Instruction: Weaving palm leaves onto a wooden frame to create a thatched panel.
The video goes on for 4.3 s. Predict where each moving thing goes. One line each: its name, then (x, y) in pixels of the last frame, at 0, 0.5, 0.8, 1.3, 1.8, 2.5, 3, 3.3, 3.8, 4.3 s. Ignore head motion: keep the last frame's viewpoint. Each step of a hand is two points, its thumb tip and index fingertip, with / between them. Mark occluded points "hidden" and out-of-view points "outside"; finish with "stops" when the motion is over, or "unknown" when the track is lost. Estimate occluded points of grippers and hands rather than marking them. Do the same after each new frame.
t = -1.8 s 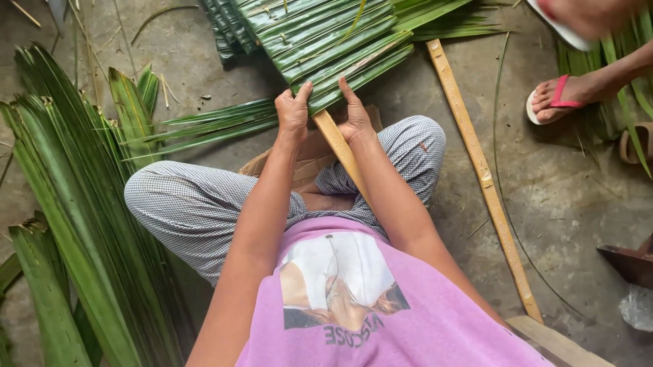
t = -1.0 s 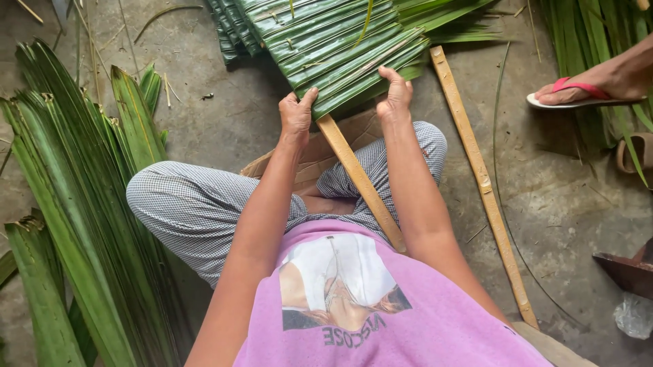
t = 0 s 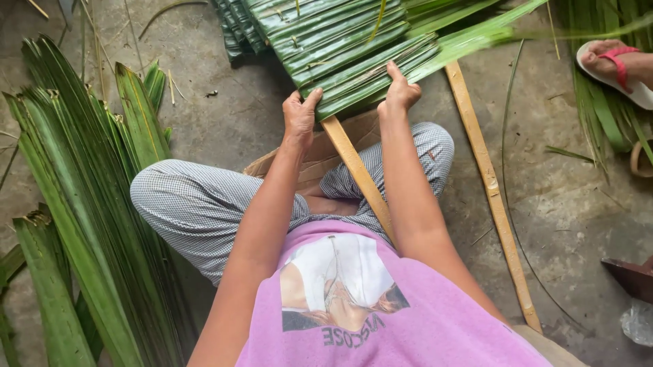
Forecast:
palm thatch panel on a bamboo slat: (332, 49) (332, 50) (332, 51) (331, 53) (331, 51) (327, 58) (326, 60) (327, 62) (329, 57) (329, 57)
folded green palm leaves: (372, 76) (368, 82) (369, 78) (367, 80) (369, 92) (365, 100) (360, 91) (360, 89) (362, 85) (363, 83)
left hand: (320, 87)/(303, 100) (313, 92)/(309, 95) (317, 87)/(296, 106) (315, 86)/(305, 102) (306, 95)/(314, 101) (292, 109)/(299, 104) (294, 103)/(305, 101) (294, 101)/(296, 105) (301, 85)/(292, 111) (300, 94)/(304, 101)
right hand: (389, 63)/(404, 85) (379, 72)/(382, 73) (387, 57)/(387, 63) (382, 63)/(382, 64) (387, 82)/(394, 82) (387, 98)/(390, 103) (378, 76)/(386, 88) (378, 69)/(389, 83) (376, 60)/(389, 84) (327, 83)/(325, 102)

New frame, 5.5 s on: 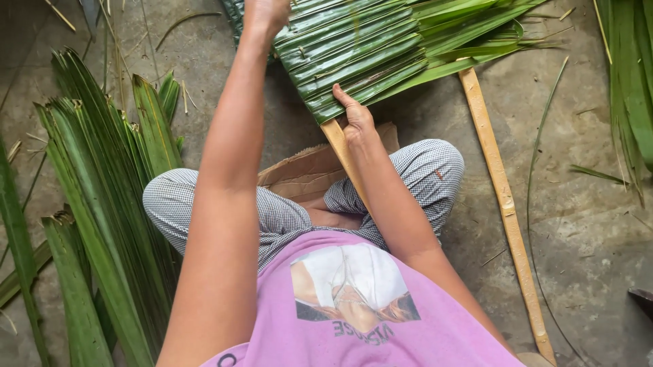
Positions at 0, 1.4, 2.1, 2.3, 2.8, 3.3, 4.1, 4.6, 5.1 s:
palm thatch panel on a bamboo slat: (342, 53) (345, 55) (346, 51) (346, 49) (347, 41) (346, 43) (344, 49) stops
thin yellow-green stitching strip: (298, 8) (373, 117) (379, 115) (392, 101) (325, 38) (388, 86) (433, 67) (436, 71) (440, 65)
left hand: (295, 16)/(297, 17) (319, 75)/(314, 81) (312, 82)/(309, 88) (305, 100)/(310, 93) (324, 147)/(321, 132) (313, 114)/(316, 111) (325, 120)/(325, 117) (327, 117)/(327, 122) (332, 113)/(332, 117)

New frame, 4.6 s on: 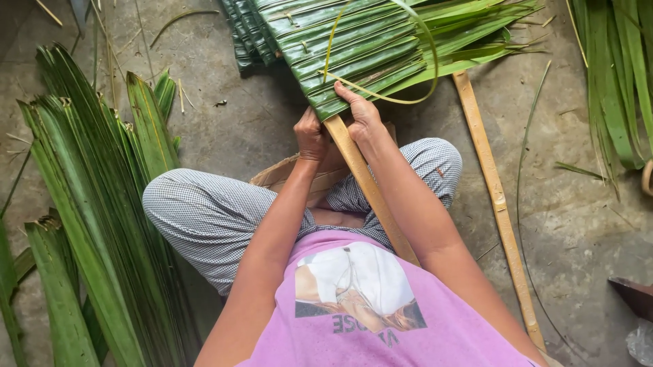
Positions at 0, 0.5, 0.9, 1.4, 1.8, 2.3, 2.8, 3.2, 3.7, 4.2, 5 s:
palm thatch panel on a bamboo slat: (342, 49) (341, 49) (338, 46) (338, 38) (338, 36) (340, 39) (341, 42) stops
thin yellow-green stitching strip: (436, 69) (441, 62) (418, 45) (413, 62) (418, 58) (334, 22) (327, 22) (329, 28) (331, 32) (338, 48) (372, 57)
left hand: (327, 113)/(327, 119) (333, 110)/(333, 114) (326, 110)/(328, 115) (333, 100)/(327, 98) (320, 57)/(324, 60) outside/(294, 4) (308, 15)/(302, 24) (312, 33)/(308, 36) (298, 42)/(302, 36) (334, 98)/(327, 96) (353, 106)/(358, 83)

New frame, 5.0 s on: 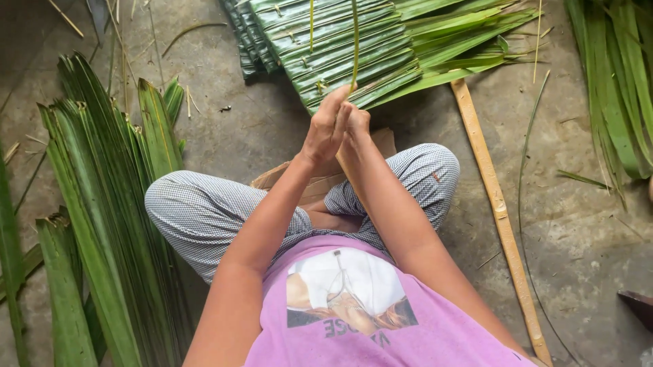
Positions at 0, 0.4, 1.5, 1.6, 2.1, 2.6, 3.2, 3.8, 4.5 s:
palm thatch panel on a bamboo slat: (342, 53) (336, 59) (332, 55) (334, 58) (317, 35) (302, 27) (281, 33) (285, 43) (285, 43)
folded green palm leaves: (373, 86) (367, 91) (367, 86) (370, 85) (369, 41) (345, 38) stops
thin yellow-green stitching strip: (356, 49) (363, 70) (313, 25) stops
pair of long green palm leaves: hidden hidden hidden hidden hidden hidden (72, 224) (83, 228) (91, 212)
left hand: (349, 105)/(353, 84) (369, 134)/(382, 140) (331, 121)/(324, 117) (340, 122)/(337, 113) (334, 77)/(336, 69) (315, 66)/(318, 66) (119, 162)/(116, 156) (112, 227)/(98, 229) (101, 222)/(94, 223)
right hand: (331, 76)/(340, 88) (322, 86)/(334, 99) (357, 158)/(348, 177) (354, 169)/(351, 174) (344, 135)/(351, 147) (326, 116)/(330, 128) (331, 118)/(330, 126) (391, 104)/(379, 107) (398, 103)/(388, 104)

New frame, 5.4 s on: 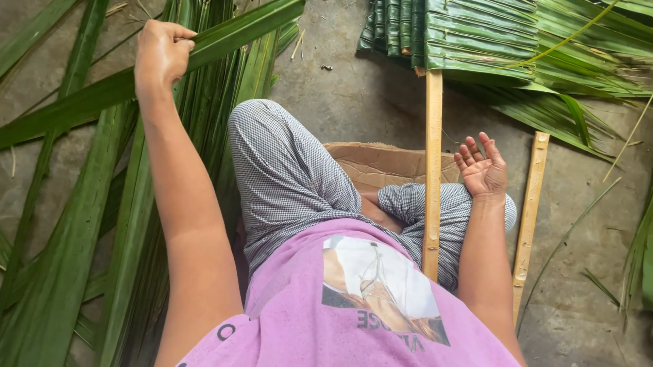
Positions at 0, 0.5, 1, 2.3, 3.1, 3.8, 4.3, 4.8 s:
pair of long green palm leaves: (143, 80) (81, 154) (99, 182) (384, 56) (407, 100) (426, 103) (419, 100) (411, 92)
left hand: (188, 44)/(193, 36) (104, 108)/(81, 116) (117, 179)/(81, 176) (433, 47)/(419, 84) (457, 101)/(441, 103) (450, 112)/(449, 98) (451, 116)/(451, 104) (465, 96)/(472, 83)
right hand: (490, 139)/(482, 134) (489, 139)/(480, 135) (486, 145)/(481, 141) (480, 159)/(467, 125) (463, 140)/(450, 137) (482, 136)/(459, 130) (482, 134)/(467, 132) (506, 121)/(502, 122)

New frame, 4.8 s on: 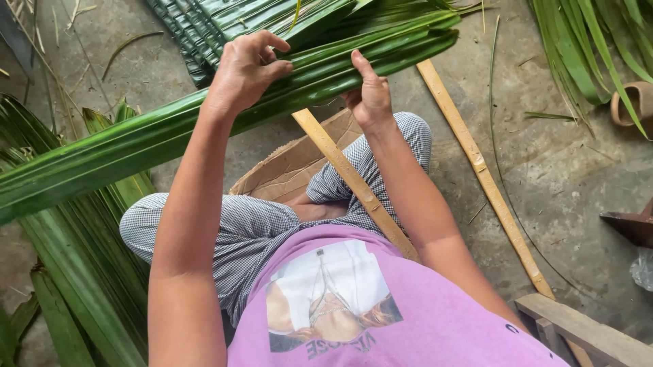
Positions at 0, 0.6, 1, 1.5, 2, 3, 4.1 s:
pair of long green palm leaves: (230, 110) (201, 135) (200, 128) (195, 139) (193, 145) (178, 153) (213, 131)
left hand: (290, 68)/(287, 52) (257, 80)/(263, 66) (254, 84)/(258, 62) (282, 101)/(258, 67) (277, 102)/(257, 67) (246, 89)/(244, 81) (270, 67)/(264, 78)
right hand: (350, 55)/(350, 56) (308, 55)/(307, 54) (301, 47)/(303, 51) (299, 54)/(302, 59) (292, 51)/(296, 57) (284, 60)/(295, 65) (277, 64)/(289, 69)

